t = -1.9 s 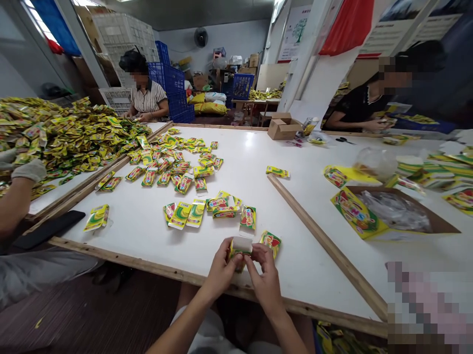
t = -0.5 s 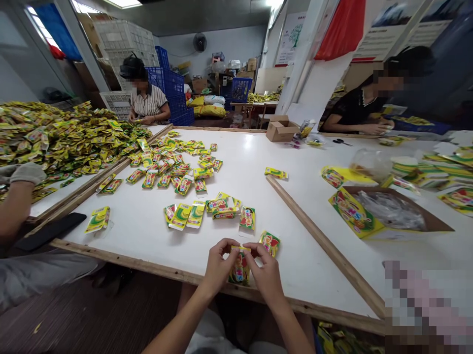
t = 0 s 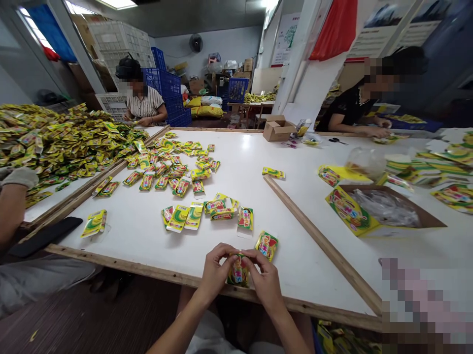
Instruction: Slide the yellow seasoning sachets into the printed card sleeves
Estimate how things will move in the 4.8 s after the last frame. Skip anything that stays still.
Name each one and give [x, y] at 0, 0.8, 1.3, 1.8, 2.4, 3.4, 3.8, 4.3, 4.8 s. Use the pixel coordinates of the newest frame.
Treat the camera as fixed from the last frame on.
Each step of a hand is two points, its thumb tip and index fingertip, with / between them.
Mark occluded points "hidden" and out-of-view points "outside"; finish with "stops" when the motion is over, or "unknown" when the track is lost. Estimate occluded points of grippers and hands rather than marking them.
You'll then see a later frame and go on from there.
yellow-green card sleeve: [266, 246] [266, 256] [258, 271] [257, 271] [259, 271] hidden hidden hidden hidden
yellow-green card sleeve: [222, 214] [222, 214] [222, 214] [222, 214] [222, 214] [222, 213] [245, 264] [243, 268] [243, 271]
left hand: [238, 256]/[241, 254] [259, 266]/[260, 243] [254, 263]/[251, 244] [254, 259]/[254, 249] [258, 255]/[259, 252] [227, 217]/[232, 204] [244, 256]/[239, 242] [242, 252]/[241, 251] [242, 254]/[245, 252]
right hand: [244, 257]/[241, 254] [280, 257]/[280, 254] [267, 256]/[264, 252] [267, 255]/[264, 251] [264, 257]/[263, 253] [382, 312]/[375, 305] [263, 264]/[261, 252] [252, 250]/[250, 252] [250, 256]/[246, 250]

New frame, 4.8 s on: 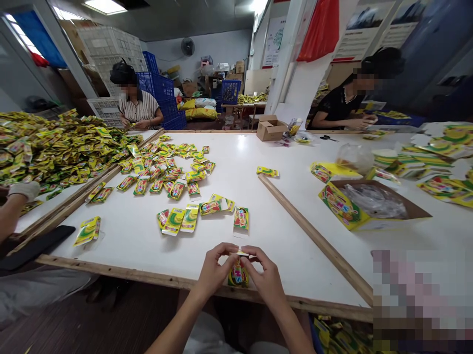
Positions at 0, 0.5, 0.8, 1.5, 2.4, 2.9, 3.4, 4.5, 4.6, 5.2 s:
yellow-green card sleeve: [211, 206] [211, 206] [211, 206] [214, 212] [244, 269] [244, 270] [244, 269] hidden hidden hidden
yellow-green card sleeve: [241, 219] [241, 219] [241, 219] [241, 219] [241, 219] [241, 219] [241, 219] [249, 230] [255, 244] [246, 267]
left hand: [237, 253]/[240, 251] [239, 250]/[241, 250] [237, 256]/[241, 255] [221, 220]/[219, 205] [242, 256]/[242, 251] [243, 254]/[245, 252] [242, 253]/[245, 252] [248, 225]/[253, 225] [246, 228]/[249, 230] [243, 255]/[237, 247]

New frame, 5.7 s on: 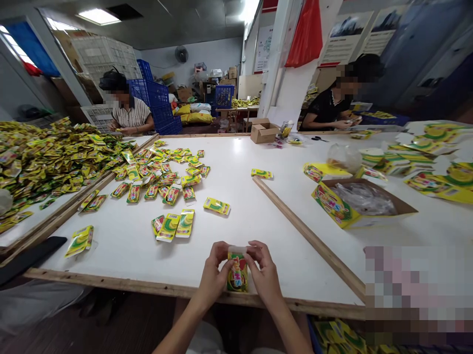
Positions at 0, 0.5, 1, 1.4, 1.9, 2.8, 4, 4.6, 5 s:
yellow-green card sleeve: [237, 271] [236, 271] [236, 273] [266, 278] hidden hidden hidden hidden hidden
yellow-green card sleeve: [217, 207] [217, 207] [217, 207] [217, 207] [220, 216] [237, 273] [235, 271] [344, 318] hidden
long wooden stick: [305, 234] [305, 234] [305, 234] [305, 234] [305, 234] [305, 234] [305, 234] [305, 234] [298, 223]
left hand: [233, 259]/[233, 249] [234, 255]/[235, 252] [233, 257]/[235, 256] [231, 251]/[233, 240] [226, 221]/[226, 209] [238, 261]/[238, 259] [236, 255]/[237, 254] [213, 250]/[215, 247] [197, 246]/[199, 243]
right hand: [247, 252]/[245, 246] [241, 254]/[240, 252] [243, 258]/[240, 257] [280, 273]/[275, 271] [327, 301]/[323, 295] [246, 259]/[243, 255] [244, 253]/[241, 255] [345, 289]/[344, 286] [326, 258]/[331, 255]

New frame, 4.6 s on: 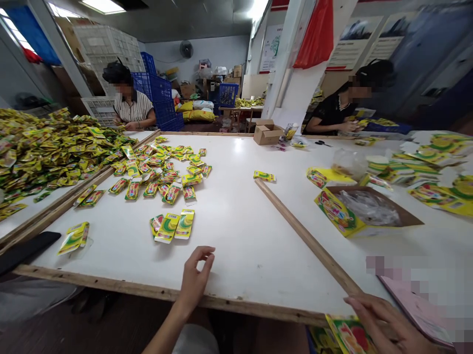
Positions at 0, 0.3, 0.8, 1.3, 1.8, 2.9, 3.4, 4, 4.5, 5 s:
long wooden stick: [308, 239] [301, 230] [307, 219] [276, 182] [218, 160] [228, 189] [272, 215] [294, 223] [309, 238] [309, 238]
bunch of yellow-green card sleeves: [170, 182] [170, 182] [170, 182] [170, 182] [173, 181] [190, 207] [203, 224] stops
yellow-green card sleeve: [265, 176] [265, 176] [265, 176] [265, 176] [221, 169] [226, 195] [246, 211] [250, 215] stops
yellow-green card sleeve: [185, 225] [185, 225] [185, 225] [185, 225] [185, 225] [185, 225] [185, 225] [178, 292] [181, 276] [240, 278]
yellow-green card sleeve: hidden hidden hidden hidden hidden [199, 235] [203, 257] stops
left hand: [213, 254]/[215, 251] [197, 249]/[199, 246] [142, 229]/[137, 226] unknown
right hand: [351, 304]/[349, 299] [329, 267]/[333, 264] [334, 254]/[335, 244] [285, 196]/[288, 199] [229, 168]/[230, 169] [248, 194]/[250, 193] [300, 233]/[302, 229] [330, 256]/[333, 252] [296, 263]/[294, 254] [251, 274]/[247, 266]

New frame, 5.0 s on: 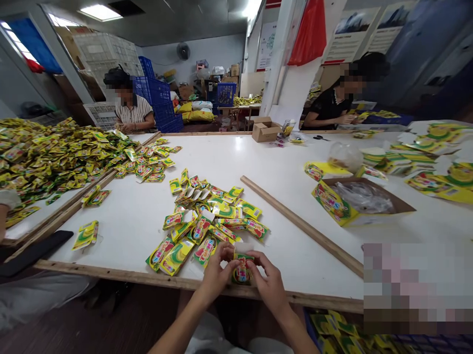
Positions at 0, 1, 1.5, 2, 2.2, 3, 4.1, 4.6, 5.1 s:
yellow-green card sleeve: [225, 230] [225, 230] [225, 230] [224, 231] [235, 231] [236, 262] [235, 267] hidden hidden
yellow-green card sleeve: hidden hidden hidden hidden hidden [232, 235] [232, 235] [237, 240] [243, 260]
left hand: [239, 260]/[234, 248] [242, 254]/[243, 252] [240, 260]/[244, 258] [225, 239]/[230, 237] [231, 241]/[229, 232] [234, 251]/[230, 237] [233, 251]/[238, 253] [233, 249]/[242, 243] [243, 255]/[240, 239]
right hand: [250, 261]/[246, 254] [249, 256]/[245, 253] [246, 259]/[242, 256] [380, 304]/[376, 303] [302, 281]/[301, 275] [245, 248]/[244, 241] [242, 254]/[238, 253] [339, 297]/[341, 296] [253, 254]/[259, 244]

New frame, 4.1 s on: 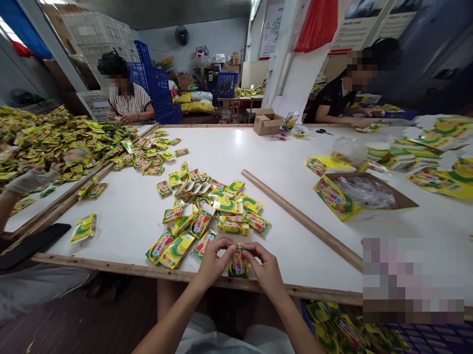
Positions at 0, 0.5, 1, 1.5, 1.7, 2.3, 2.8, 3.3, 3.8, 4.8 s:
yellow-green card sleeve: [234, 229] [238, 234] [245, 255] [239, 260] [241, 258] [241, 259] [242, 259] [242, 261] hidden hidden
yellow-green card sleeve: [205, 244] [205, 244] [205, 244] [205, 244] [205, 244] [205, 244] [205, 244] [205, 244] [210, 245] [238, 258]
left hand: [235, 245]/[240, 248] [234, 243]/[243, 238] [245, 250]/[242, 234] [239, 249]/[239, 241] [237, 246]/[235, 232] [241, 242]/[242, 239] [241, 242]/[241, 240] [242, 250]/[246, 247] [207, 253]/[204, 233] [238, 252]/[232, 239]
right hand: [244, 249]/[239, 247] [342, 292]/[343, 291] [255, 249]/[261, 239] [248, 245]/[244, 243] [247, 241]/[246, 231] [246, 241]/[245, 241] [246, 240]/[245, 241] [245, 248]/[243, 246] [355, 291]/[351, 287] [244, 255]/[248, 244]

